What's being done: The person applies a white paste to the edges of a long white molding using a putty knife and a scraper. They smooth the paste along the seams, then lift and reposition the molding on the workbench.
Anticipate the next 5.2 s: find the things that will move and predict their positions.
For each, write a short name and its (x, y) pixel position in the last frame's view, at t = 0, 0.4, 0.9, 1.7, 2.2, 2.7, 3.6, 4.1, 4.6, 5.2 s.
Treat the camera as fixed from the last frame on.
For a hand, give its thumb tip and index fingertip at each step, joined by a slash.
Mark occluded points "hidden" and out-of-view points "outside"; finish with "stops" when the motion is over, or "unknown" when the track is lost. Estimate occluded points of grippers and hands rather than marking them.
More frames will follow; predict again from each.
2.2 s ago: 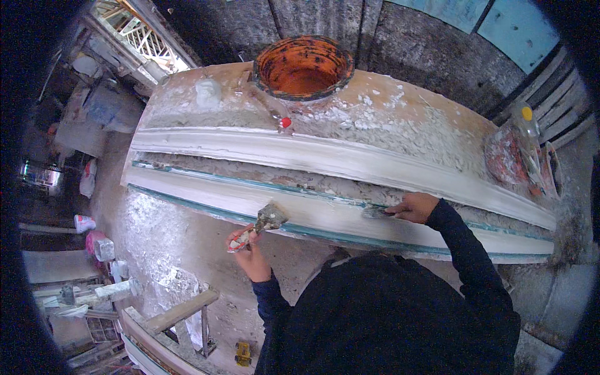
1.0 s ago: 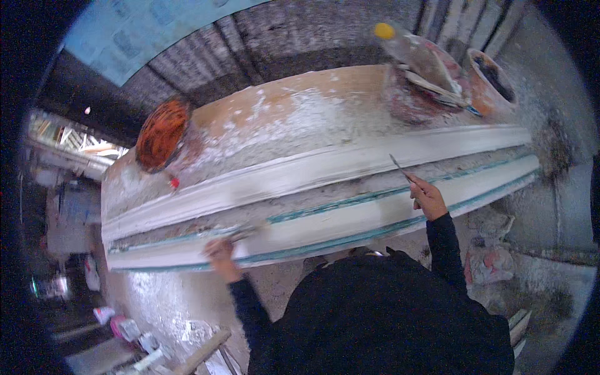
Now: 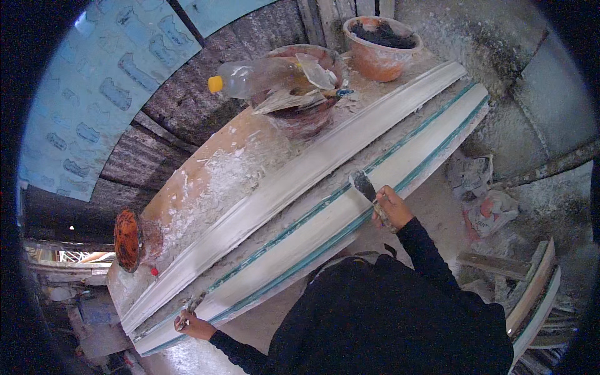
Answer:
plaster-caked paintbrush: (190, 309) (261, 241) (291, 245) (360, 209) (279, 224) (430, 130) (417, 132) (414, 138) (302, 236) (271, 267)
narrow dark putty knife: (370, 195) (376, 194) (363, 177) (395, 169) (474, 160) (459, 119) (468, 102) (450, 108) (418, 123) (403, 141)
left hand: (183, 308)/(179, 313) (244, 245)/(234, 246) (276, 247)/(265, 245) (354, 213)/(337, 219) (271, 223)/(262, 232) (420, 125)/(410, 127) (411, 132)/(402, 140) (406, 141)/(393, 148) (299, 234)/(292, 248) (268, 262)/(260, 274)
right hand: (376, 195)/(376, 198) (378, 190)/(382, 188) (361, 189)/(358, 181) (405, 174)/(397, 167) (474, 167)/(470, 157) (466, 127)/(459, 117) (475, 109)/(467, 101) (458, 113)/(448, 105) (434, 130)/(423, 121) (417, 146)/(405, 138)

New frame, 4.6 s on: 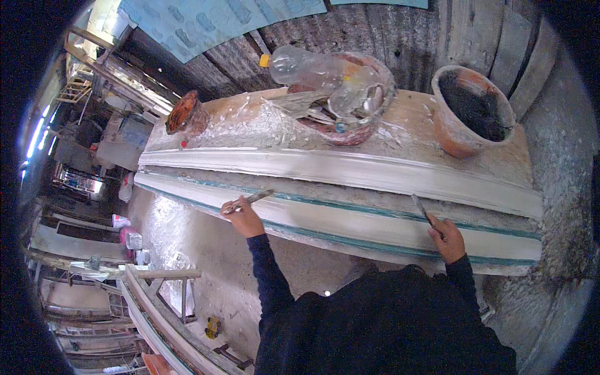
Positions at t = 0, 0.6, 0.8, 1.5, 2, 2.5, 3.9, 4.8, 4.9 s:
plaster-caked paintbrush: (248, 201) (226, 201) (257, 200) (200, 193) (177, 197) (211, 189) (160, 181) (174, 181) (162, 179)
narrow dark putty knife: (424, 212) (389, 212) (385, 208) (349, 209) (209, 169) (308, 193) (209, 182) (214, 186) (212, 187)
left hand: (247, 197)/(236, 201) (226, 197)/(218, 199) (255, 200)/(244, 199) (196, 192)/(190, 195) (171, 201)/(169, 204) (203, 187)/(200, 188) (159, 179)/(155, 180) (169, 178)/(168, 178) (159, 177)/(156, 178)
right hand: (431, 232)/(431, 215) (394, 227)/(395, 211) (392, 225)/(391, 210) (355, 214)/(356, 206) (215, 175)/(219, 172) (306, 200)/(316, 195) (211, 185)/(211, 177) (211, 194)/(218, 185) (210, 196)/(215, 187)

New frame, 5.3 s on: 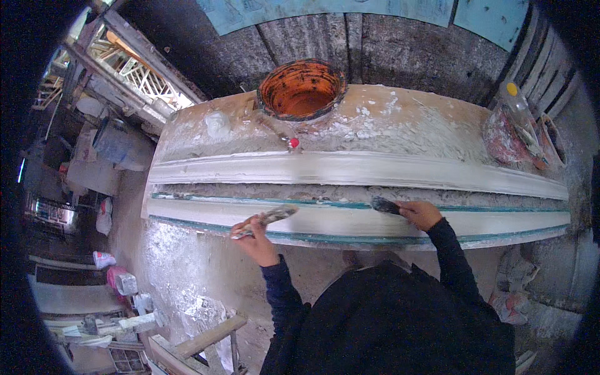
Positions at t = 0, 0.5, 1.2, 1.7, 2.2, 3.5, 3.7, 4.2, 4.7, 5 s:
plaster-caked paintbrush: (266, 220) (353, 220) (288, 225) (264, 236) (235, 224) (239, 223) (238, 222) (223, 229) stops
narrow dark putty knife: (392, 207) (399, 194) (430, 209) (340, 205) (361, 204) (336, 210) (293, 207) (322, 211) (305, 210) (314, 211)
left hand: (252, 220)/(241, 224) (338, 215)/(326, 216) (273, 228)/(259, 234) (255, 242)/(242, 247) (225, 225)/(216, 228) (230, 226)/(221, 227) (230, 226)/(220, 226) (212, 235)/(204, 237) stops
right hand: (399, 212)/(394, 202) (411, 202)/(403, 189) (440, 214)/(434, 207) (355, 211)/(350, 204) (371, 210)/(370, 204) (347, 216)/(337, 211) (309, 212)/(300, 208) (341, 216)/(331, 212) (326, 215)/(314, 211) (330, 214)/(321, 211)

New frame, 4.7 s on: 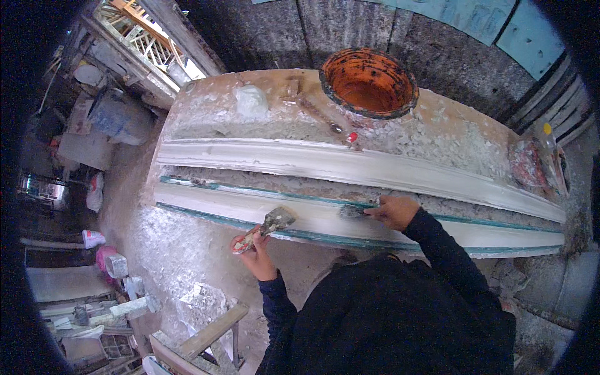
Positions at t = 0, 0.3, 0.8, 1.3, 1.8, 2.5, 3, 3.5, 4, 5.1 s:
plaster-caked paintbrush: (266, 228) (266, 228) (266, 227) (267, 227) (267, 228) (269, 228) (268, 228) (256, 237) stops
narrow dark putty knife: (361, 212) (370, 214) (356, 213) (359, 213) (358, 212) (314, 204) (312, 204) (314, 205) (316, 203) (339, 207)
left hand: (255, 234)/(242, 235) (256, 233)/(243, 235) (256, 232)/(244, 234) (257, 232)/(245, 234) (259, 234)/(246, 236) (260, 233)/(246, 235) (259, 234)/(247, 236) (248, 244)/(235, 246) stops
right hand: (383, 220)/(371, 214) (388, 219)/(377, 214) (379, 218)/(368, 213) (378, 219)/(367, 214) (375, 216)/(362, 212) (331, 211)/(321, 206) (329, 209)/(320, 205) (327, 208)/(319, 205) (325, 208)/(318, 206) (351, 212)/(342, 208)

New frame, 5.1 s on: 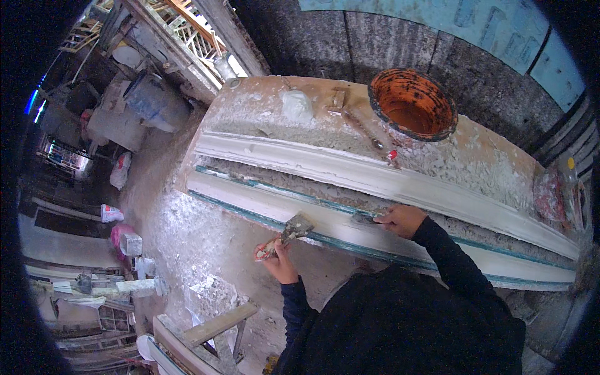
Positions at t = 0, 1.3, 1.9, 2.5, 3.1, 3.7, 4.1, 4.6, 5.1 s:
plaster-caked paintbrush: (286, 236) (385, 233) (298, 218) (349, 225) (359, 234) (428, 242) (293, 212) (279, 207) (313, 223)
narrow dark putty knife: (371, 219) (451, 204) (486, 222) (488, 223) (493, 230) (482, 229) (456, 228) stops
left hand: (276, 243)/(262, 242) (379, 229)/(362, 223) (301, 212)/(281, 215) (345, 222)/(327, 224) (355, 229)/(338, 230) (424, 236)/(408, 231) (285, 207)/(268, 208) (266, 205)/(251, 205) (301, 224)/(284, 221)
right hand: (382, 226)/(374, 221) (458, 214)/(453, 211) (492, 236)/(489, 230) (495, 238)/(491, 231) (499, 244)/(497, 236) (491, 245)/(488, 236) (465, 241)/(463, 234) (465, 239)/(462, 229) (463, 230)/(457, 228)

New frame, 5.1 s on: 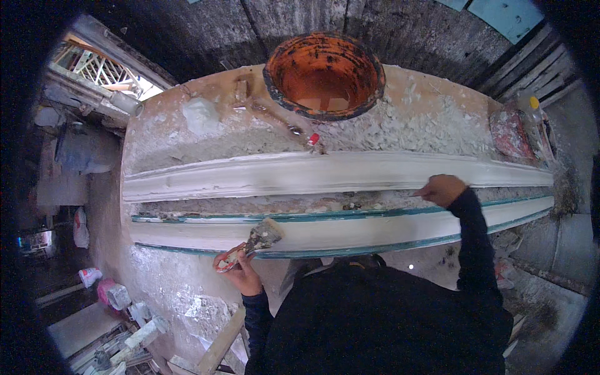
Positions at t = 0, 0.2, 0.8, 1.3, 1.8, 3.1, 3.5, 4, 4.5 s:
plaster-caked paintbrush: (251, 245) (253, 246) (247, 247) (236, 245) (166, 249) (197, 271) (194, 269) (188, 257) (186, 257)
narrow dark putty knife: (412, 196) (401, 194) (440, 188) (423, 211) (398, 219) (324, 215) (326, 215) (241, 220) (282, 219)
left hand: (239, 251)/(223, 251) (239, 254)/(223, 257) (233, 257)/(214, 263) (222, 249)/(205, 254) (163, 251)/(152, 262) (187, 281)/(176, 285) (183, 278)/(174, 282) (174, 267)/(165, 267) (174, 265)/(166, 264)
right hand: (420, 199)/(411, 197) (415, 196)/(409, 196) (455, 199)/(444, 188) (439, 225)/(429, 210) (421, 230)/(407, 215) (344, 226)/(329, 216) (344, 223)/(328, 212) (263, 230)/(248, 218) (300, 230)/(286, 217)

